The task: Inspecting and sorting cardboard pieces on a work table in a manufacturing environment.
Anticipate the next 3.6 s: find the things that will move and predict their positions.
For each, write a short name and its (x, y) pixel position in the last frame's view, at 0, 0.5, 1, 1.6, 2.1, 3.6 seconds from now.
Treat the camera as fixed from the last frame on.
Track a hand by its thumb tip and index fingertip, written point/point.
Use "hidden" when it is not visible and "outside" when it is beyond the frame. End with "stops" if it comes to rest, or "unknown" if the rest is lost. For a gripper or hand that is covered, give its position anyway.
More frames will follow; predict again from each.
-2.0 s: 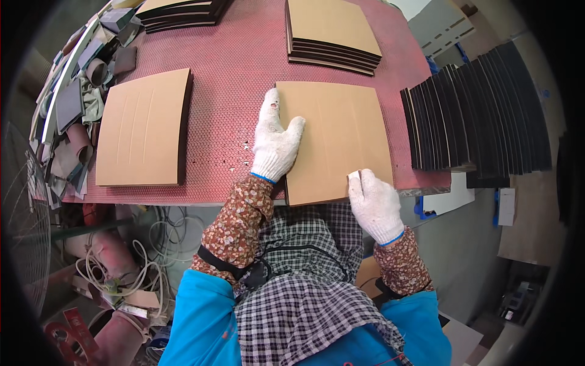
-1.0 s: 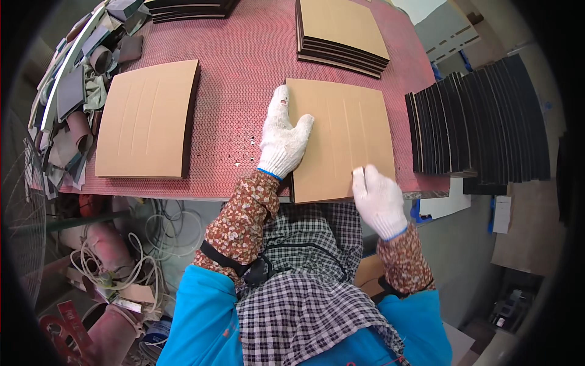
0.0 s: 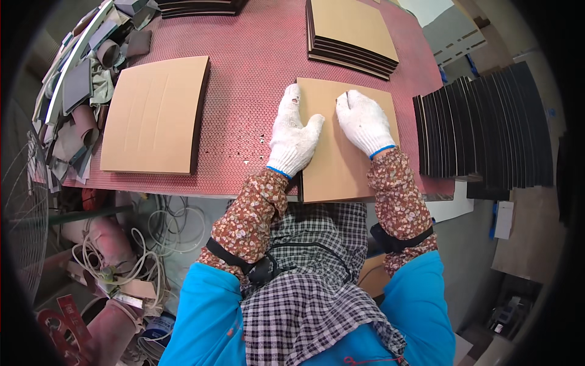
small white sanding pad: (341, 97) (346, 184) (379, 164) (260, 163) (182, 153) (372, 160)
tan grooved board: (347, 139) (347, 139) (336, 140) (202, 122) (156, 110) (153, 113)
left hand: (317, 118)/(291, 90) (316, 113)/(291, 84) (289, 153)/(273, 129) (136, 140)/(138, 143) (115, 137)/(107, 137) (310, 130)/(296, 98)
right hand: (341, 98)/(347, 103) (350, 186)/(356, 192) (383, 167)/(381, 167) (262, 155)/(263, 160) (181, 154)/(176, 143) (371, 160)/(377, 166)

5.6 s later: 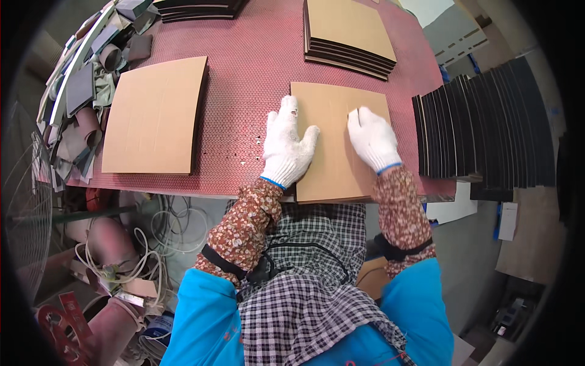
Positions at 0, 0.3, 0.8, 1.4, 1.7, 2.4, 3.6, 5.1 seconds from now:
small white sanding pad: (352, 114) (356, 182) (341, 144) (336, 114) (341, 171) (373, 174) (176, 158) (366, 143)
tan grooved board: (342, 141) (342, 141) (342, 141) (342, 141) (342, 141) (328, 139) (151, 114) (149, 116)
left hand: (310, 129)/(293, 102) (311, 129)/(293, 100) (311, 131)/(290, 99) (312, 129)/(291, 99) (313, 127)/(293, 99) (276, 154)/(260, 134) (101, 147)/(103, 141) (310, 132)/(288, 101)
right hand: (352, 115)/(358, 121) (355, 180)/(361, 185) (338, 149)/(344, 151) (337, 115)/(344, 120) (340, 173)/(349, 177) (377, 170)/(372, 175) (179, 169)/(174, 149) (366, 143)/(371, 150)

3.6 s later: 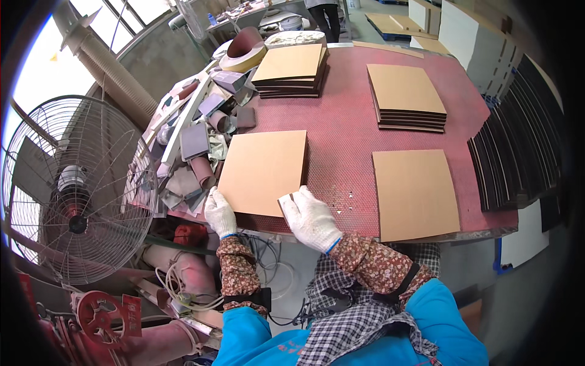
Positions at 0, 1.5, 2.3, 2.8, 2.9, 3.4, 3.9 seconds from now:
small white sanding pad: (285, 206) (434, 190) (439, 217) (427, 209) (423, 190) (421, 184) (417, 225)
left hand: (212, 192)/(213, 189) (388, 187)/(369, 163) stops
right hand: (287, 214)/(283, 199) (433, 190)/(439, 196) (438, 216)/(444, 221) (425, 208)/(431, 212) (421, 192)/(427, 196) (422, 186)/(427, 189) (415, 225)/(422, 232)

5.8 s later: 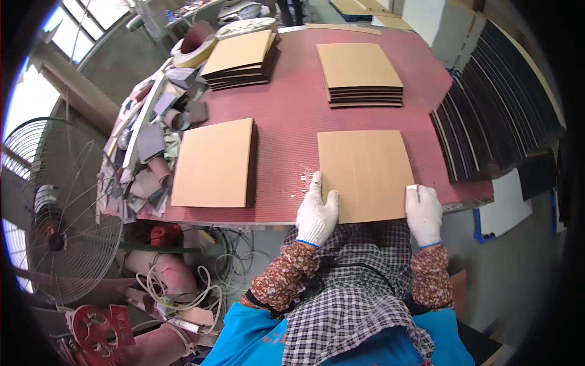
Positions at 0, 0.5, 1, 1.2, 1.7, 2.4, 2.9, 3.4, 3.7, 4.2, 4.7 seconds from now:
small white sanding pad: (411, 189) (305, 203) (240, 205) (242, 206) (385, 206) (396, 191) (387, 144) (394, 210) (385, 201) (374, 144) (386, 207)
tan grooved board: (366, 175) (253, 169) (215, 166) stops
left hand: (332, 193)/(315, 174) (208, 187)/(204, 184) (188, 192)/(178, 186) (188, 191)/(178, 185) (316, 180)/(306, 158) (342, 171)/(325, 149) stops
right hand: (413, 188)/(413, 194) (309, 195)/(310, 192) (239, 208)/(235, 198) (241, 206)/(240, 199) (382, 206)/(387, 210) (394, 190)/(401, 195) (386, 143)/(394, 147) (394, 208)/(401, 214) (384, 200)/(391, 204) (373, 143)/(381, 147) (384, 207)/(392, 211)

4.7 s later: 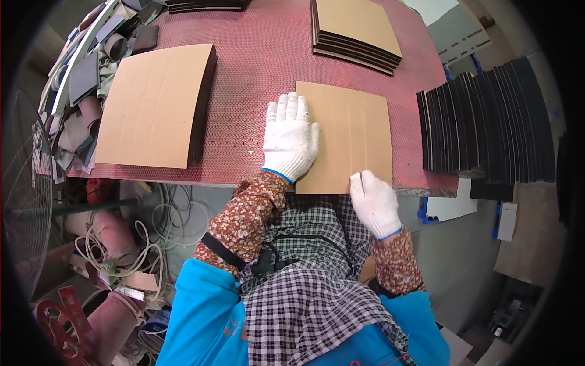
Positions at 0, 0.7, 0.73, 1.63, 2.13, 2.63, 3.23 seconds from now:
small white sanding pad: (355, 178) (339, 109) (339, 106) (344, 171) (365, 177) (307, 172) (183, 148)
tan grooved board: (344, 138) (344, 138) (344, 138) (344, 138) (334, 145) (252, 126) (156, 102)
left hand: (315, 125)/(298, 96) (316, 126)/(299, 98) (316, 126)/(300, 98) (310, 124)/(300, 101) (306, 164)/(284, 137) (198, 126)/(183, 118) (133, 126)/(119, 116)
right hand: (353, 177)/(359, 182) (337, 112)/(344, 119) (337, 106)/(344, 112) (347, 170)/(352, 177) (369, 177)/(366, 180) (313, 164)/(304, 172) (189, 156)/(184, 140)

